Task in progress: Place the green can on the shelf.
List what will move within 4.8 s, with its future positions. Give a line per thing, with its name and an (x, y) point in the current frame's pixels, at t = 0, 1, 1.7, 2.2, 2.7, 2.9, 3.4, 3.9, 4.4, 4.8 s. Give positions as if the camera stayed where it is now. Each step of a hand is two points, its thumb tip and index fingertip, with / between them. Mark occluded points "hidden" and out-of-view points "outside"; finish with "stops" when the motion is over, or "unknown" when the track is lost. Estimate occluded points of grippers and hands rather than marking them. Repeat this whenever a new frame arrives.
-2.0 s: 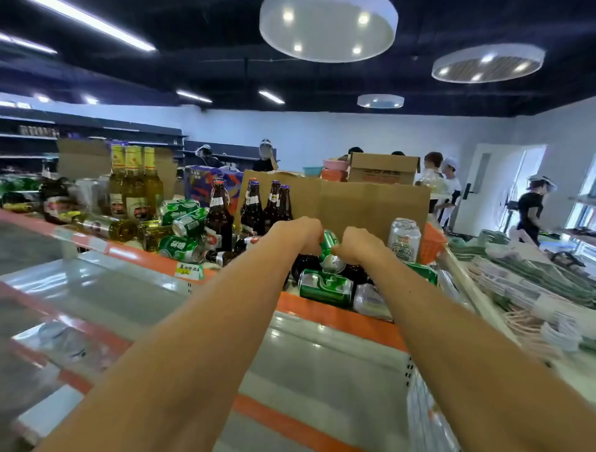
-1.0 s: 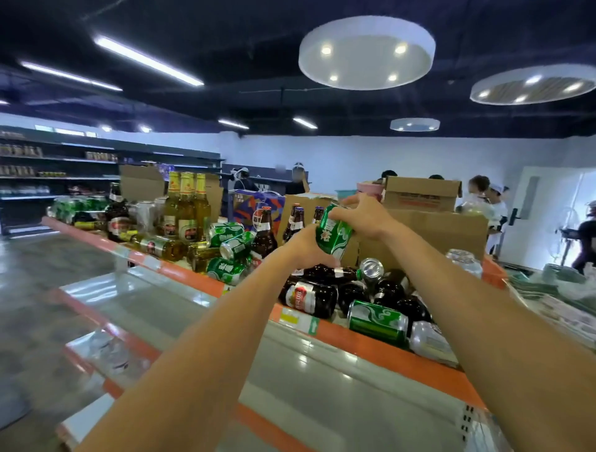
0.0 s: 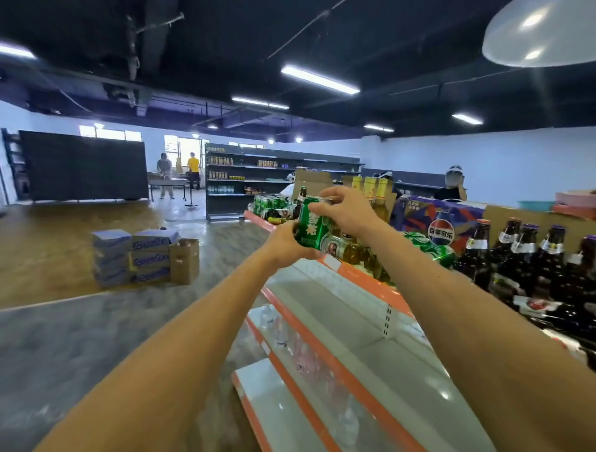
green beer can: (313, 224) (254, 196) (235, 182) (250, 179) (263, 180) (267, 182) stops
left hand: (320, 257)/(312, 234) (262, 209)/(252, 198) (239, 193)/(234, 184) (251, 189)/(249, 180) (263, 188)/(265, 183) (265, 189)/(270, 186) (267, 193)/(272, 188) (260, 195)/(264, 195) (256, 202)/(258, 204) (252, 206)/(256, 205)
right hand: (311, 203)/(320, 194) (256, 180)/(256, 179) (235, 170)/(237, 170) (248, 169)/(250, 169) (261, 171)/(265, 171) (266, 174)/(270, 173) (268, 178)/(273, 177) (255, 172)/(258, 167) (257, 199)/(261, 199) (254, 204)/(261, 203)

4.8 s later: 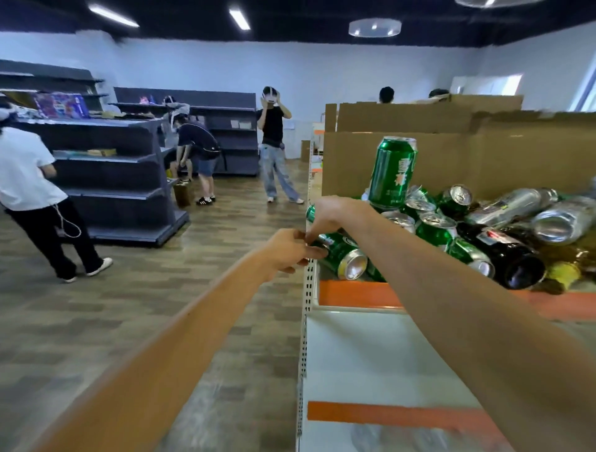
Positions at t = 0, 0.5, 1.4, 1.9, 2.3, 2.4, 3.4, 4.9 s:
green beer can: (330, 220) (330, 220) (330, 220) (330, 220) (326, 232) (328, 233) (337, 229) (335, 229)
green beer can: hidden hidden hidden hidden (335, 205) (335, 205) (335, 205) (353, 201)
left hand: (326, 253)/(321, 244) (341, 253)/(334, 236) (309, 237)/(308, 223) (318, 205)/(313, 220) (321, 215)/(323, 210) (323, 215)/(323, 204) (331, 235)/(343, 216) (345, 209)/(348, 200)
right hand: (304, 242)/(318, 227) (327, 220)/(338, 205) (311, 198)/(324, 192) (313, 200)/(324, 194) (321, 212)/(332, 207) (326, 213)/(335, 202) (328, 196)/(339, 188) (353, 190)/(356, 192)

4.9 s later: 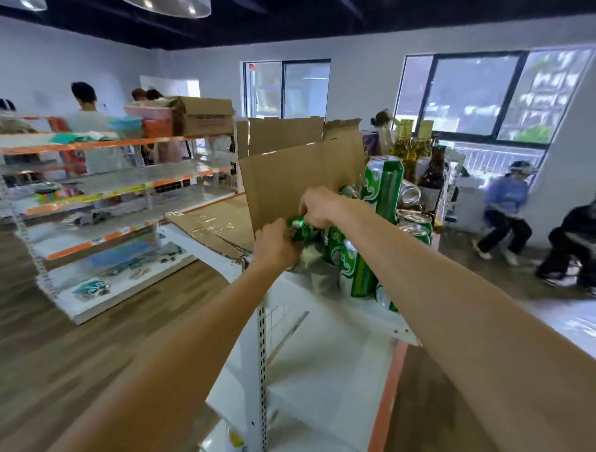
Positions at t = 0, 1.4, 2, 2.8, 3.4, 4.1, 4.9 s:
green beer can: (304, 230) (322, 247) stops
green beer can: hidden (300, 219) (320, 215) (288, 237) (291, 239) (290, 238) (286, 241)
green beer can: hidden hidden hidden hidden (329, 217) (318, 205) (306, 212)
left hand: (299, 242)/(288, 232) (296, 238)/(303, 226) (309, 227)/(309, 217) (303, 216)/(291, 184) (301, 194)/(298, 194) (290, 207)/(297, 220) (286, 211)/(290, 225)
right hand: (313, 219)/(307, 219) (298, 211)/(307, 203) (312, 203)/(314, 204) (306, 224)/(309, 217) (317, 215)/(318, 210) (314, 200)/(315, 187) (314, 219)/(315, 206)

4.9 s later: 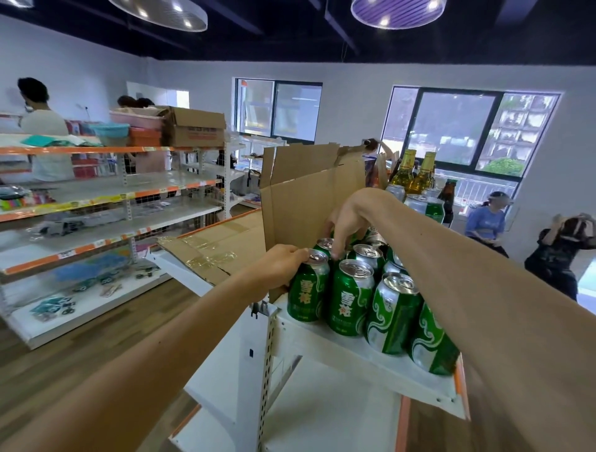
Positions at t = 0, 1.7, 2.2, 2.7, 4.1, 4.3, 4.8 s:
green beer can: (308, 285) (321, 270) hidden hidden hidden hidden hidden
green beer can: (326, 250) (338, 254) hidden hidden hidden hidden hidden
green beer can: hidden hidden hidden (393, 242) (407, 246) (417, 243) (426, 243)
green beer can: hidden hidden hidden (369, 237) (355, 243) (346, 246) hidden
left hand: (307, 250)/(310, 265) (352, 227)/(338, 230) unknown
right hand: (335, 258)/(332, 241) (356, 243)/(349, 241) unknown

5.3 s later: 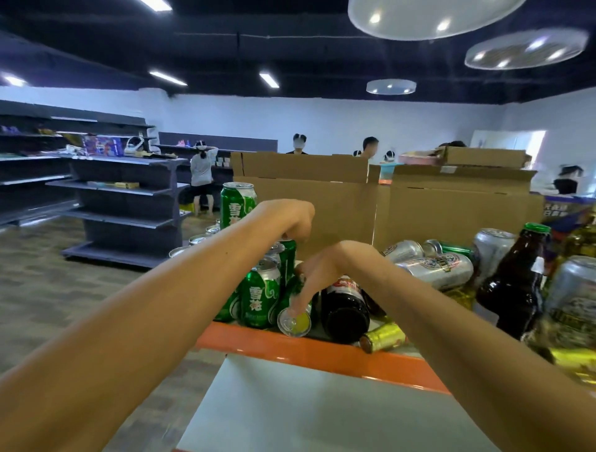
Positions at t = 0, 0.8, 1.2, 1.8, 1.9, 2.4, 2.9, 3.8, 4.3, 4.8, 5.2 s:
left hand: (298, 237)/(299, 234) (316, 212)/(312, 217) (320, 208)/(318, 212) (342, 276)/(329, 270) (341, 266)/(330, 263) (401, 247)/(390, 246) (493, 211)/(489, 212) outside outside outside outside
right hand: (287, 319)/(291, 284) (288, 259)/(296, 271) (307, 241)/(313, 252) (348, 245)/(353, 245) (362, 233)/(366, 234) (387, 207)/(391, 199) outside outside outside outside outside

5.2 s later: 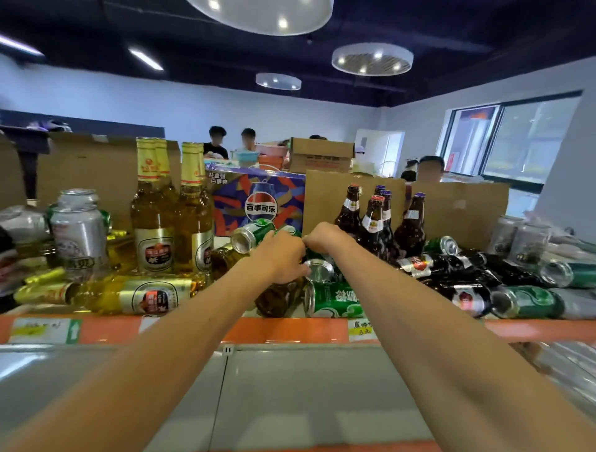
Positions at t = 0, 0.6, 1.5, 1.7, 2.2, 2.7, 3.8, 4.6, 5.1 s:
green beer can: (317, 261) (317, 215) (40, 196) outside outside outside outside outside outside
left hand: (312, 266)/(293, 266) (321, 232)/(302, 234) (68, 227)/(42, 210) outside outside outside outside outside outside
right hand: (301, 241)/(313, 246) (301, 199)/(319, 173) (1, 148)/(54, 172) outside outside outside outside outside outside

